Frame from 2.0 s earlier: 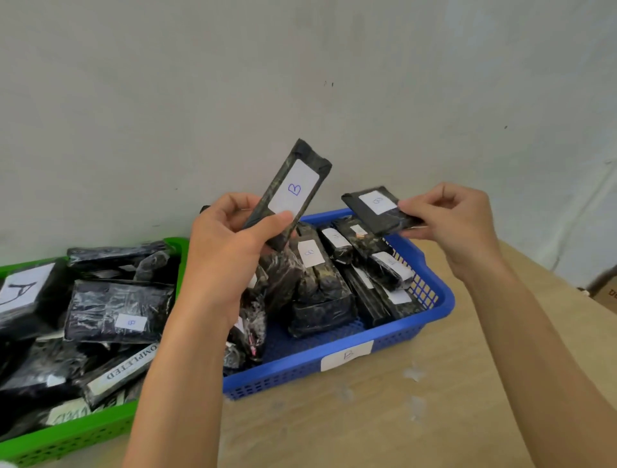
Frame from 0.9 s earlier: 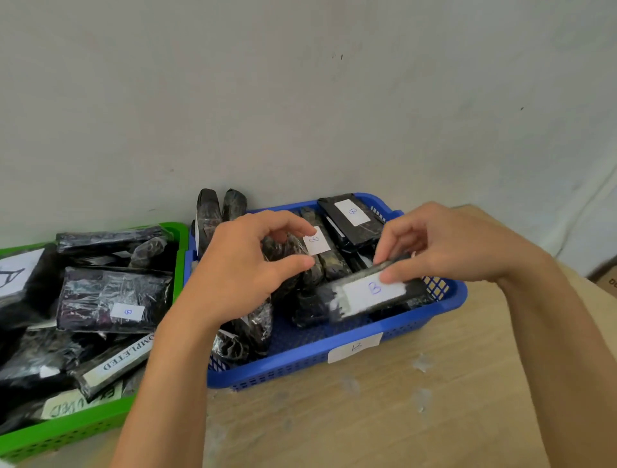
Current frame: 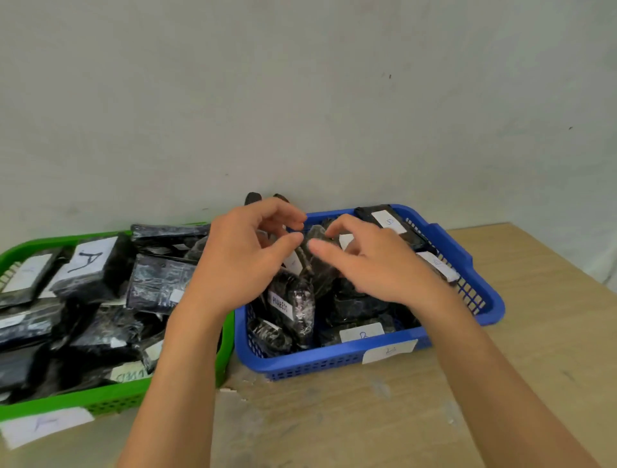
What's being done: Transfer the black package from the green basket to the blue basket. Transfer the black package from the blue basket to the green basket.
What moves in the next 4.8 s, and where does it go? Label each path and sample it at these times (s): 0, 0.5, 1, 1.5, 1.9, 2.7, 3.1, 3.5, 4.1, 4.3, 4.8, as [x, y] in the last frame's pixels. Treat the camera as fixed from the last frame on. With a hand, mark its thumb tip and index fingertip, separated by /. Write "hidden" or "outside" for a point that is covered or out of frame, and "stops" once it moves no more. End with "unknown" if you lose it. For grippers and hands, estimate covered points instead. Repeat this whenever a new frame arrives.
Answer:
large flat black package labeled A: [320, 262] [355, 225] [391, 183] [380, 167] [334, 182] [295, 193] [69, 254] [58, 246] [26, 273] stops
black package labeled ON PROGRESS and A: [292, 305] [301, 310] [313, 258] [239, 194] [180, 237] [61, 215] outside outside [76, 244] [96, 262] [100, 327]
left hand: [297, 237]/[307, 223] [286, 315]/[336, 294] [308, 251]/[328, 240] [219, 197]/[212, 188] [119, 267]/[111, 237] outside outside outside outside outside outside
right hand: [311, 246]/[324, 240] [396, 195]/[396, 186] [442, 186]/[449, 166] [420, 198]/[411, 176] [375, 206]/[371, 182] [319, 233]/[324, 199] [68, 285]/[88, 198] outside/[50, 238] outside outside outside/[14, 314]

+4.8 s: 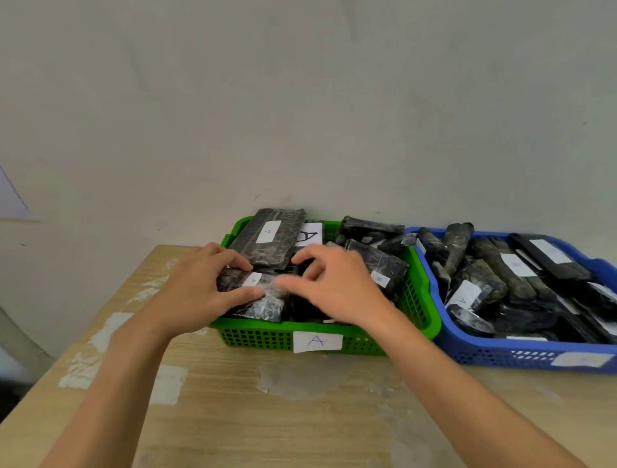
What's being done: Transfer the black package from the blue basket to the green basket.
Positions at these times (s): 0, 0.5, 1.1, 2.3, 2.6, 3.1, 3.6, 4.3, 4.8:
black package labeled ON PROGRESS and A: [255, 293] [241, 293] stops
black box package with small B label: [378, 266] [378, 266] [374, 264] [326, 210] [367, 217] [464, 226] [550, 278] [563, 316] [557, 322]
narrow black package labeled COMPLETED and B: [369, 311] [369, 311] [369, 311] [385, 239] [505, 191] [532, 253] stops
left hand: [266, 289]/[255, 273] [324, 257]/[323, 224] [362, 276]/[359, 248] [327, 224]/[311, 213] [367, 234]/[350, 223] [458, 241]/[439, 228] [528, 283]/[532, 266] [536, 295]/[528, 299] [533, 323]/[522, 292]
right hand: [274, 279]/[290, 263] [360, 267]/[355, 230] [399, 248]/[389, 236] [406, 227]/[399, 212] [540, 197]/[537, 182] [529, 251]/[555, 252] [573, 273]/[555, 243] [581, 301]/[572, 291] [566, 320]/[559, 303]

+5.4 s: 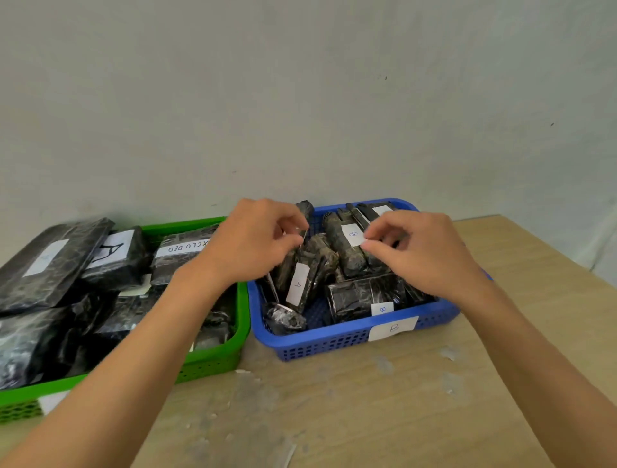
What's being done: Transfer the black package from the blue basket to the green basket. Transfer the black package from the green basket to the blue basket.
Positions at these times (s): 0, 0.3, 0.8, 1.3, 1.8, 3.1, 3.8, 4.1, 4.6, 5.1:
slim black package labeled A: hidden hidden hidden [274, 203] [184, 190] [35, 235] [15, 240] [46, 245] [81, 246] [98, 216]
medium black package labeled A: [307, 273] [307, 273] [317, 257] [318, 265] [320, 255] [141, 290] [130, 311] [117, 309] stops
square black package labeled EXCLUDED: [183, 255] [183, 255] [183, 255] [183, 255] [183, 255] [183, 255] [183, 255] [183, 255] [182, 253] [202, 200]
left hand: [299, 238]/[308, 232] [296, 249]/[297, 235] [327, 287]/[294, 254] [290, 225]/[275, 210] [183, 195]/[193, 192] [30, 245]/[36, 219] [17, 247]/[11, 223] [44, 246]/[38, 223] [78, 243]/[57, 227] [93, 221]/[94, 205]
right hand: [362, 244]/[365, 242] [303, 252]/[312, 234] [308, 240]/[320, 220] [316, 237]/[323, 223] [322, 241]/[313, 212] [149, 258]/[126, 239] [122, 358]/[119, 300] [94, 339]/[106, 299] [196, 289]/[184, 242] [225, 195]/[220, 190]

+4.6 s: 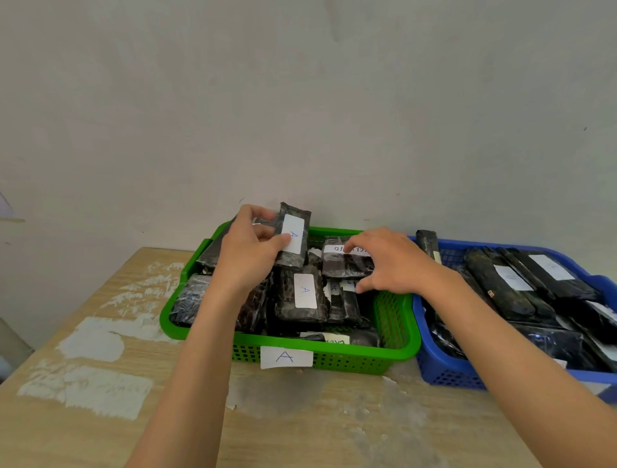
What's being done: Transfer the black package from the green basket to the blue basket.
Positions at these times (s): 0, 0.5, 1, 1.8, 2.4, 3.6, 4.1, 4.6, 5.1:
slim black package labeled A: [292, 234] [305, 213] [330, 218] [291, 224] [284, 229] stops
square black package labeled EXCLUDED: [345, 257] [376, 215] [421, 205] [383, 226] [418, 228] [571, 238] [526, 255] [546, 267] [546, 267]
thin stick-shaped black package: [335, 299] [335, 299] [335, 299] [335, 299] hidden [459, 217] [465, 229] [504, 253] [547, 239]
long black roll package with two labels: [429, 249] [429, 249] [429, 249] [429, 249] [429, 249] [429, 249] [429, 249] [429, 249] [432, 284]
left hand: [286, 231]/[275, 215] [296, 216]/[301, 204] [315, 224]/[326, 212] [294, 230]/[290, 219] [358, 306]/[353, 275] [444, 240]/[456, 220] [445, 251]/[460, 233] [468, 270]/[490, 259] [452, 258]/[413, 226]
right hand: [351, 291]/[344, 247] [397, 214]/[391, 209] [455, 213]/[462, 197] [400, 237]/[396, 221] [440, 242]/[449, 223] [611, 246]/[608, 235] [579, 255]/[557, 251] [492, 241]/[518, 209] [532, 232]/[562, 210]

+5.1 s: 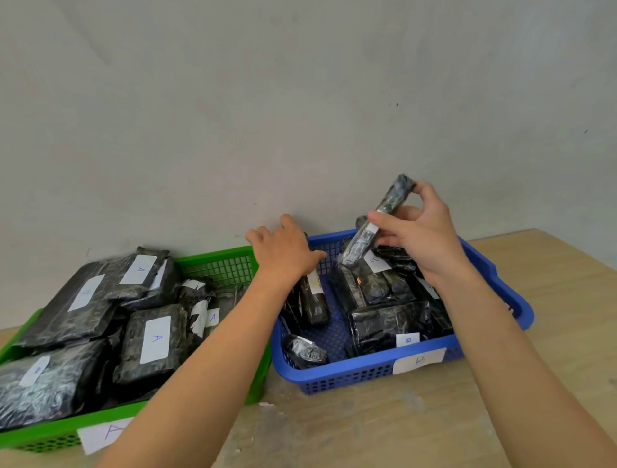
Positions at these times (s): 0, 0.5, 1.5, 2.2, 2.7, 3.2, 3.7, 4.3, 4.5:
thin stick-shaped black package: [378, 220] [340, 242] [323, 307] stops
long black roll package with two labels: [312, 285] [256, 227] [270, 240] [218, 236] [230, 238] [133, 237] [156, 256] [187, 282] [211, 320]
small slim black package labeled A: hidden [273, 307] [273, 307] [273, 307] [316, 242] [213, 253] [232, 288] [236, 281] [242, 280]
left hand: [325, 254]/[285, 230] [256, 220]/[225, 210] [265, 274]/[240, 246] [222, 256]/[221, 246] [235, 255]/[234, 244] [142, 241]/[148, 241] [162, 258]/[172, 261] [193, 279]/[193, 263] [213, 289]/[209, 281]
right hand: [369, 215]/[393, 186] [334, 239]/[351, 196] [299, 209]/[297, 220] [272, 305]/[281, 292] [351, 232]/[341, 215] [240, 224]/[239, 209] [219, 270]/[215, 273] [232, 255]/[234, 251] [238, 253]/[240, 249]

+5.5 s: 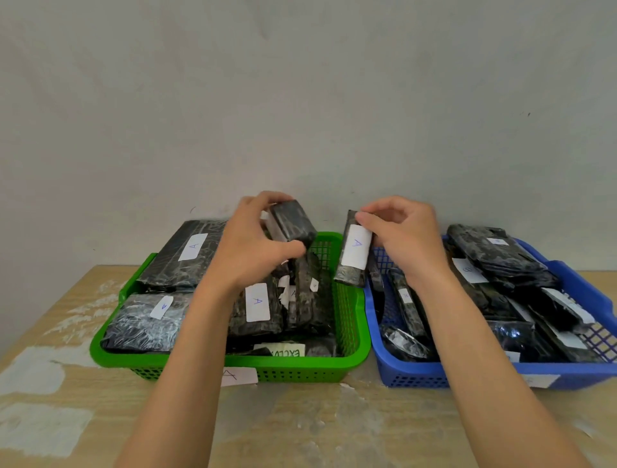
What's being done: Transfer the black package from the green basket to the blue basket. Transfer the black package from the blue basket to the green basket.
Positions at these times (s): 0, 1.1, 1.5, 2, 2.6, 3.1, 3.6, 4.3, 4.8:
small slim black package labeled A: [355, 248] [322, 291] [324, 299] [329, 304] [329, 304] [329, 304] [329, 304] [329, 304] hidden
small black block package labeled B: [290, 225] [269, 241] [273, 243] [304, 245] [326, 253] [359, 252] [388, 272] [403, 271] hidden
glossy reddish-black package labeled A: [376, 285] [376, 285] [376, 285] [376, 285] [386, 277] [453, 252] [499, 246] [499, 244] [499, 236]
small shiny rounded black package: [405, 344] [405, 344] [405, 344] [405, 344] [405, 344] [405, 344] [405, 344] [405, 344] [422, 308]
left hand: [301, 247]/[293, 197] [273, 266]/[273, 215] [275, 266]/[275, 215] [309, 269]/[312, 215] [329, 278]/[335, 224] [364, 282]/[368, 220] [391, 300]/[386, 258] [396, 327]/[419, 322] [428, 299]/[414, 297]
right hand: [357, 217]/[362, 215] [326, 289]/[331, 268] [313, 303]/[320, 273] [381, 224]/[376, 220] [378, 279]/[387, 251] [439, 255]/[441, 220] [478, 240]/[476, 223] [474, 234]/[475, 218] [473, 226]/[479, 213]

